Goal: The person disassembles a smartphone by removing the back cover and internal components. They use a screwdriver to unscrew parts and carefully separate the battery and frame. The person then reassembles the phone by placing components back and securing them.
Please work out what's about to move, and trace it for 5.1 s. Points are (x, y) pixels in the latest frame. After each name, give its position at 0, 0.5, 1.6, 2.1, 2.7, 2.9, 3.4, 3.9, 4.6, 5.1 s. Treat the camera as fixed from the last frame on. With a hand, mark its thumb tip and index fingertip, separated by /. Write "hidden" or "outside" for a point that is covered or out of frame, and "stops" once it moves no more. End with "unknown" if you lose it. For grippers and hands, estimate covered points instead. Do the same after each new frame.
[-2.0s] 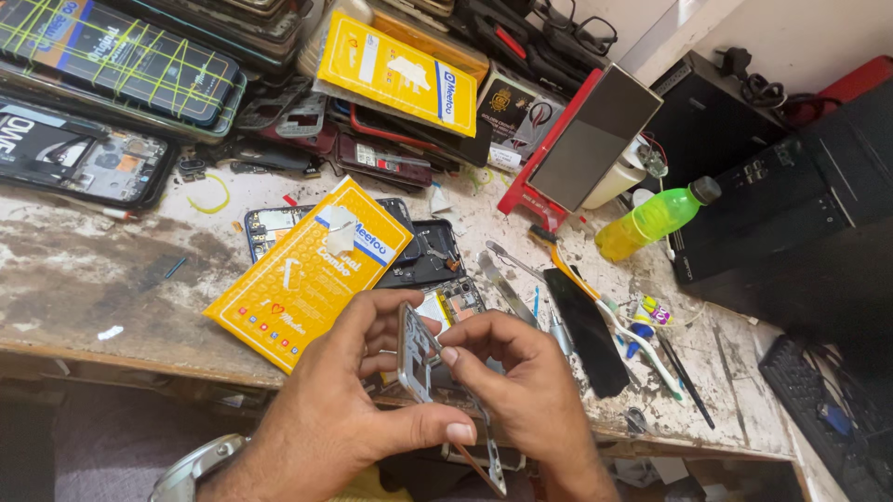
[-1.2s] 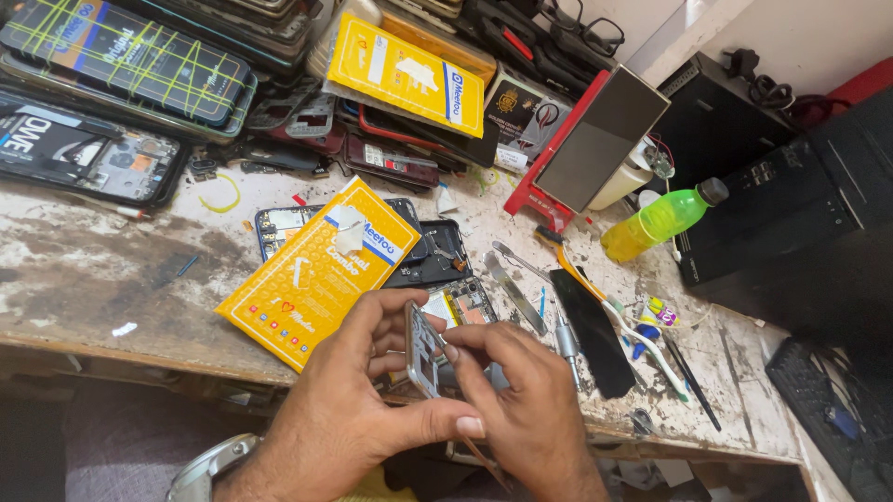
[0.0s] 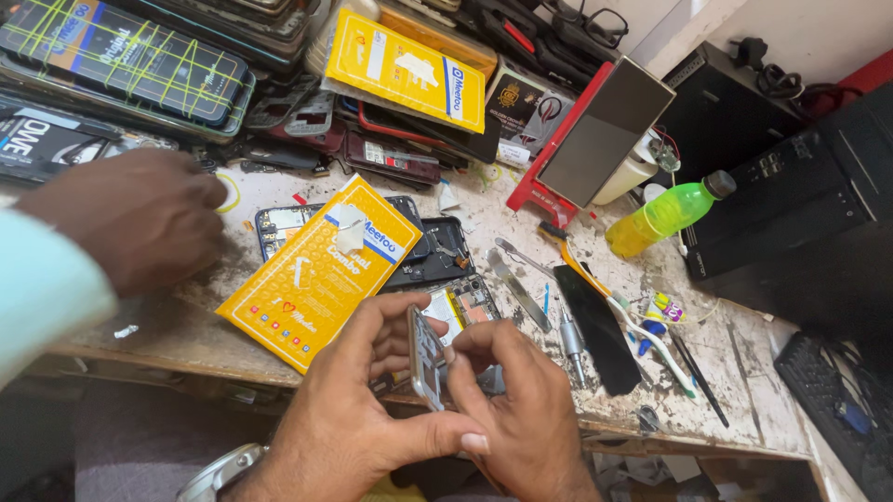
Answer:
silver phone mid-frame: (428, 376) (437, 387) (434, 390) (438, 388) (437, 391) (436, 391) (434, 392) (429, 389) (440, 400) (436, 401)
left hand: (475, 440)/(429, 302) (479, 452)/(434, 310) (458, 424)/(427, 309) (458, 414)/(426, 306) (457, 423)/(424, 303) (456, 430)/(425, 303) (449, 416)/(424, 308) (458, 440)/(421, 308) (472, 482)/(433, 318) (468, 469)/(431, 315)
right hand: (455, 363)/(468, 350) (458, 360)/(459, 347) (465, 370)/(464, 351) (465, 375)/(470, 356) (460, 369)/(467, 356) (463, 372)/(468, 354) (462, 379)/(466, 359) (459, 367)/(460, 356) (461, 374)/(455, 361) (457, 374)/(454, 359)

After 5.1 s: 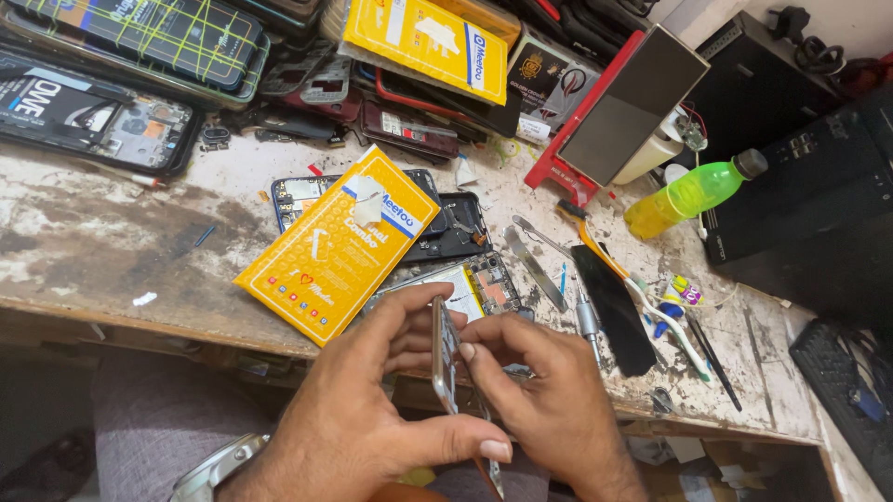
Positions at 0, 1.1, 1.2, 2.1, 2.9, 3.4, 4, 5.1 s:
silver phone mid-frame: (452, 379) (450, 382) (451, 381) (455, 385) (454, 381) (487, 360) (421, 345) (450, 375)
left hand: (489, 450)/(447, 291) (487, 449)/(445, 292) (488, 450)/(443, 295) (492, 460)/(452, 297) (489, 453)/(453, 296) (463, 415)/(439, 277) (434, 383)/(432, 347) (416, 373)/(411, 356)
right hand: (473, 353)/(469, 338) (469, 354)/(466, 342) (469, 354)/(466, 342) (470, 358)/(468, 348) (472, 361)/(466, 348) (471, 353)/(479, 332) (444, 354)/(460, 300) (433, 356)/(474, 283)

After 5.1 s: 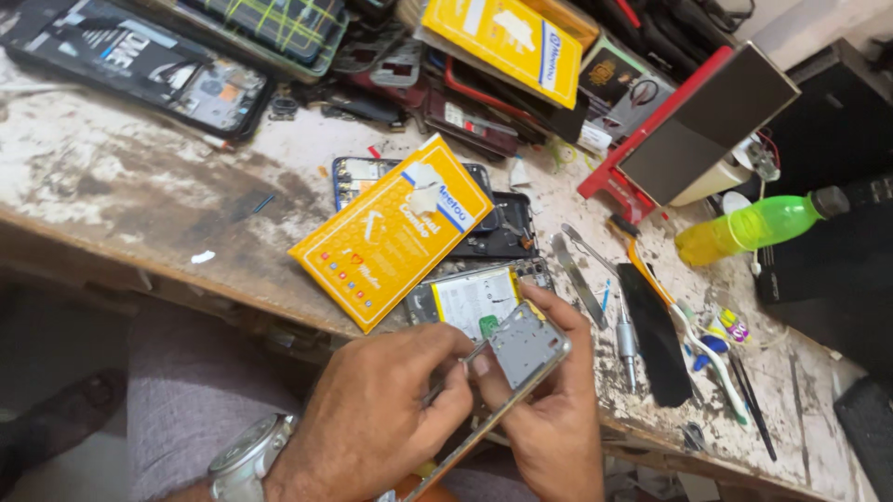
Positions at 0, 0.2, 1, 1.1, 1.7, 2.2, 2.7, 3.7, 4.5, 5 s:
silver phone mid-frame: (495, 383) (496, 387) (505, 400) (507, 401) (502, 395) (515, 405) (493, 400) (515, 405) (520, 412) (516, 412)
left hand: (462, 376)/(459, 358) (458, 381)/(451, 364) (461, 388)/(450, 368) (460, 388)/(446, 372) (456, 391)/(443, 383) (458, 403)/(450, 394) (468, 408)/(451, 398) (467, 404)/(457, 389) (467, 408)/(449, 397) (466, 406)/(445, 399)
right hand: (478, 361)/(528, 293) (481, 362)/(525, 296) (479, 362)/(530, 303) (478, 361)/(530, 302) (480, 372)/(527, 307) (484, 386)/(519, 330) (485, 394)/(510, 323) (482, 393)/(513, 326) stops

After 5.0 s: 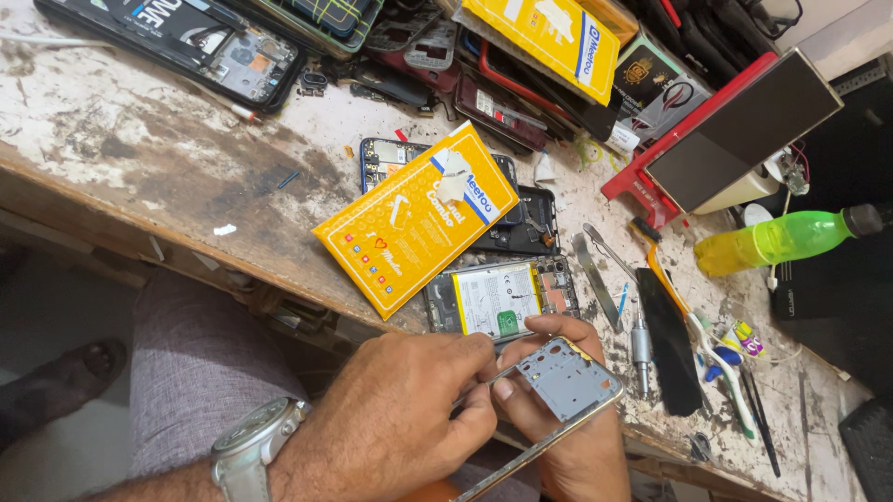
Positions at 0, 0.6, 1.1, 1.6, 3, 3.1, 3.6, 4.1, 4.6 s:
silver phone mid-frame: (533, 406) (526, 396) (507, 381) (527, 325) (530, 315) (531, 316) (532, 320) (534, 325) (532, 330)
left hand: (486, 397)/(464, 388) (486, 397)/(482, 385) (493, 379)/(505, 384) (417, 308)/(483, 317) (497, 339)/(499, 342) (499, 340)/(495, 343) (501, 346)/(498, 352) (500, 348)/(499, 351) (499, 353)/(496, 356)
right hand: (493, 385)/(534, 323) (508, 385)/(538, 324) (525, 364)/(551, 322) (539, 345)/(553, 324) (506, 350)/(528, 340) (508, 348)/(528, 341) (505, 358)/(525, 352) stops

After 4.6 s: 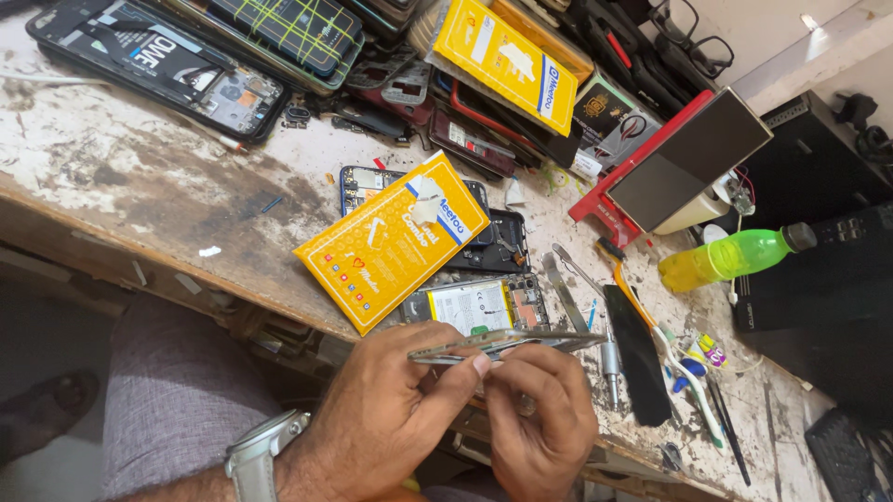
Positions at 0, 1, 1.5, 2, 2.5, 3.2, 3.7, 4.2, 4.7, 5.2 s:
silver phone mid-frame: (505, 344) (509, 355) (509, 351) (510, 357) (500, 340) (453, 290) (417, 305) (496, 328) (488, 360) (499, 401)
left hand: (474, 366)/(472, 369) (471, 371)/(470, 371) (477, 364)/(454, 382) (475, 368)/(459, 378) (465, 355)/(463, 367) (432, 323)/(441, 334) (407, 325)/(412, 337) (476, 341)/(482, 351) (462, 374)/(464, 392) (471, 402)/(479, 412)
right hand: (488, 372)/(500, 366) (488, 376)/(499, 370) (488, 374)/(505, 372) (491, 380)/(504, 373) (516, 419)/(536, 411) outside outside outside (558, 435)/(592, 388) (527, 419)/(551, 354)

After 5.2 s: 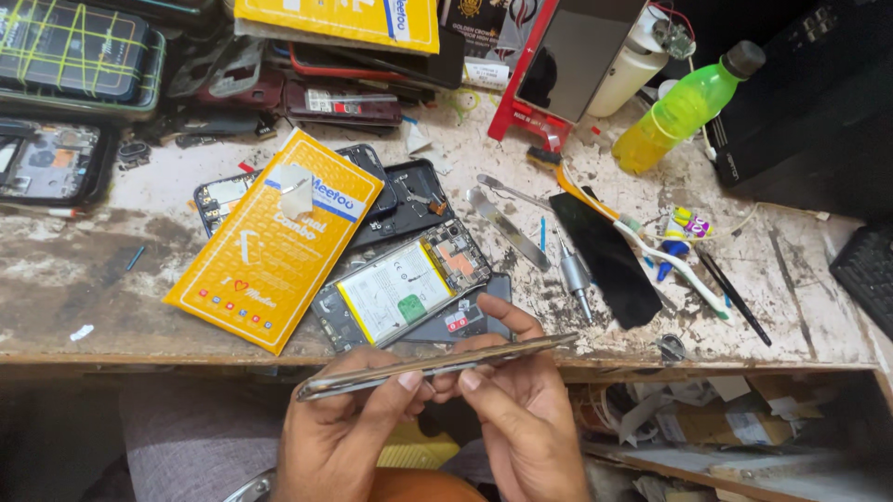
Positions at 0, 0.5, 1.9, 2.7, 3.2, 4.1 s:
silver phone mid-frame: (435, 367) (441, 369) (472, 426) (468, 426) stops
left hand: (404, 379)/(419, 384) (415, 385)/(432, 383) (419, 408)/(409, 397) (413, 408)/(405, 396) (412, 407)/(407, 396) (409, 407)/(395, 405)
right hand: (464, 378)/(486, 299) (464, 373)/(484, 315) (437, 397)/(461, 321) (436, 393)/(460, 319) (436, 388)/(467, 314) (432, 395)/(466, 316)

